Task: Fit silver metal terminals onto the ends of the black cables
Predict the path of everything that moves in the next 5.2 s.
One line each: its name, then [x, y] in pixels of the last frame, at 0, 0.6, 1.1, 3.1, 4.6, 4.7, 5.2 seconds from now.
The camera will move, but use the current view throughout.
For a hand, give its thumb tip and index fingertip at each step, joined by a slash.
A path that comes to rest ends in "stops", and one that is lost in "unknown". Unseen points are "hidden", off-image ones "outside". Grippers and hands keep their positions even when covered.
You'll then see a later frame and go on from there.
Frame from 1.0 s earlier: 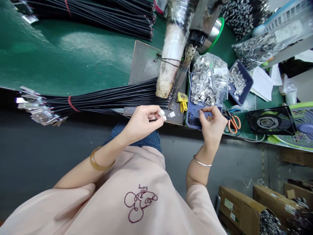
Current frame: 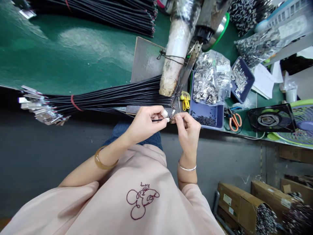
thin metal pick: [179, 106] [179, 106] [179, 107] [210, 112] [207, 106] [196, 106] hidden
left hand: [167, 121]/[164, 123] [166, 122]/[163, 123] [167, 121]/[164, 124] [142, 108]/[137, 93] [160, 114]/[160, 117] [164, 119]/[164, 122] [168, 118]/[165, 122]
right hand: [177, 115]/[173, 121] [175, 115]/[172, 124] [170, 117]/[174, 127] [216, 119]/[220, 115] [210, 112]/[214, 117] [203, 115]/[207, 122] [174, 117]/[172, 118]

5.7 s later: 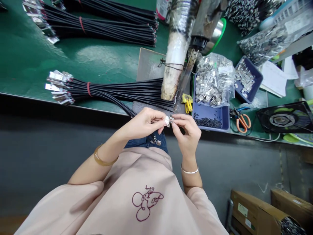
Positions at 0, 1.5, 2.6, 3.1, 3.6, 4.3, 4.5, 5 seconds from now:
silver metal terminal: [172, 119] [177, 115] [177, 109] [176, 111] [176, 113] [177, 114] [176, 113] [177, 115]
left hand: [171, 123]/[161, 133] [169, 122]/[167, 124] [170, 114]/[172, 116] [169, 117]/[169, 120] [170, 115]/[172, 118] [170, 116]/[170, 121] [169, 115]/[172, 118] [170, 119]/[175, 120]
right hand: [173, 124]/[170, 123] [183, 121]/[183, 122] [176, 119]/[174, 123] [173, 122]/[173, 126] [177, 118]/[176, 120] [177, 119]/[177, 121] [177, 117]/[176, 119] [179, 119]/[180, 121]

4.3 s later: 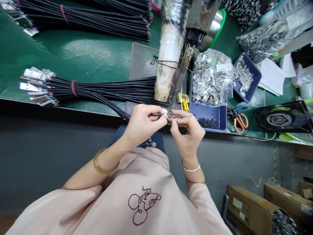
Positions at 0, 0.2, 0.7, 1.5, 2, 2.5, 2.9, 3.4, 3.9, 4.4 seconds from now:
silver metal terminal: [172, 116] [171, 114] [172, 117] [172, 122] [170, 128] [172, 116] [169, 117] [168, 117] [171, 120] [169, 118]
thin metal pick: hidden hidden hidden hidden hidden hidden [180, 96] [182, 101] [183, 107] [170, 115]
left hand: [164, 118]/[165, 123] [164, 117]/[167, 120] [164, 121]/[170, 122] [160, 125]/[162, 128] [163, 130]/[162, 133] [164, 121]/[163, 122] [165, 123]/[162, 124] [164, 123]/[162, 125] [164, 121]/[164, 124] [163, 122]/[162, 127]
right hand: [172, 121]/[172, 123] [172, 118]/[171, 121] [174, 121]/[175, 124] [176, 128]/[177, 129] [194, 118]/[192, 122] [200, 112]/[201, 114] [174, 118]/[172, 121] [171, 118]/[170, 123] [193, 122]/[196, 118] [173, 120]/[175, 122]

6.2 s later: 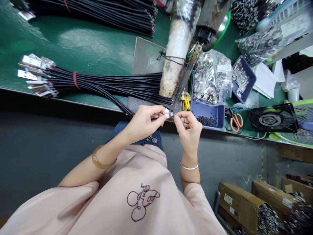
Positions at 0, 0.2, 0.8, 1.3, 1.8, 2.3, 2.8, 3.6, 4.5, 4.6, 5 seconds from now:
thin metal pick: hidden hidden hidden [179, 106] hidden hidden hidden hidden [185, 105] [183, 103] [180, 106]
right hand: [175, 116]/[174, 118] [172, 118]/[172, 120] [176, 116]/[175, 119] [173, 116]/[173, 120] [174, 116]/[174, 119] [172, 116]/[172, 120] [173, 115]/[173, 118] [173, 116]/[173, 119] [182, 117]/[182, 120] [180, 116]/[179, 119] [175, 116]/[175, 119]

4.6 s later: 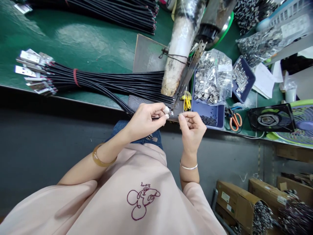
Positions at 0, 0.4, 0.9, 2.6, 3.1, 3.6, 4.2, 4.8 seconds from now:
silver metal terminal: hidden hidden hidden hidden hidden hidden [182, 118] [171, 116]
thin metal pick: [185, 102] [181, 105] hidden [185, 101] hidden hidden [193, 99] hidden
left hand: [166, 118]/[167, 120] [167, 118]/[167, 120] [168, 118]/[168, 120] [169, 117]/[168, 120] [157, 119]/[157, 120] [160, 112]/[160, 114] [169, 118]/[170, 118] [171, 122]/[164, 128]
right hand: [181, 115]/[181, 118] [177, 115]/[176, 118] [179, 117]/[178, 114] [183, 119]/[183, 120] [208, 104]/[209, 106] [203, 105]/[202, 106] [186, 117]/[188, 121] [174, 121]/[170, 120]

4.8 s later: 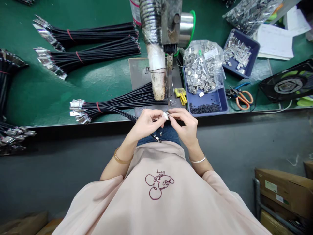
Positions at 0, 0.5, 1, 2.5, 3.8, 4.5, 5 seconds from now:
silver metal terminal: [168, 114] [175, 106] [173, 109] [171, 105] [171, 107] stops
left hand: [169, 119]/[166, 125] [170, 116]/[167, 117] [168, 113]/[167, 114] [167, 110]/[167, 113] [168, 110]/[169, 112] [167, 113]/[168, 116] [167, 114]/[168, 117]
right hand: [171, 118]/[168, 118] [182, 111]/[178, 110] [177, 115]/[176, 114] [171, 114]/[168, 115] [172, 111]/[171, 113] [172, 111]/[171, 114] [173, 113]/[172, 115]

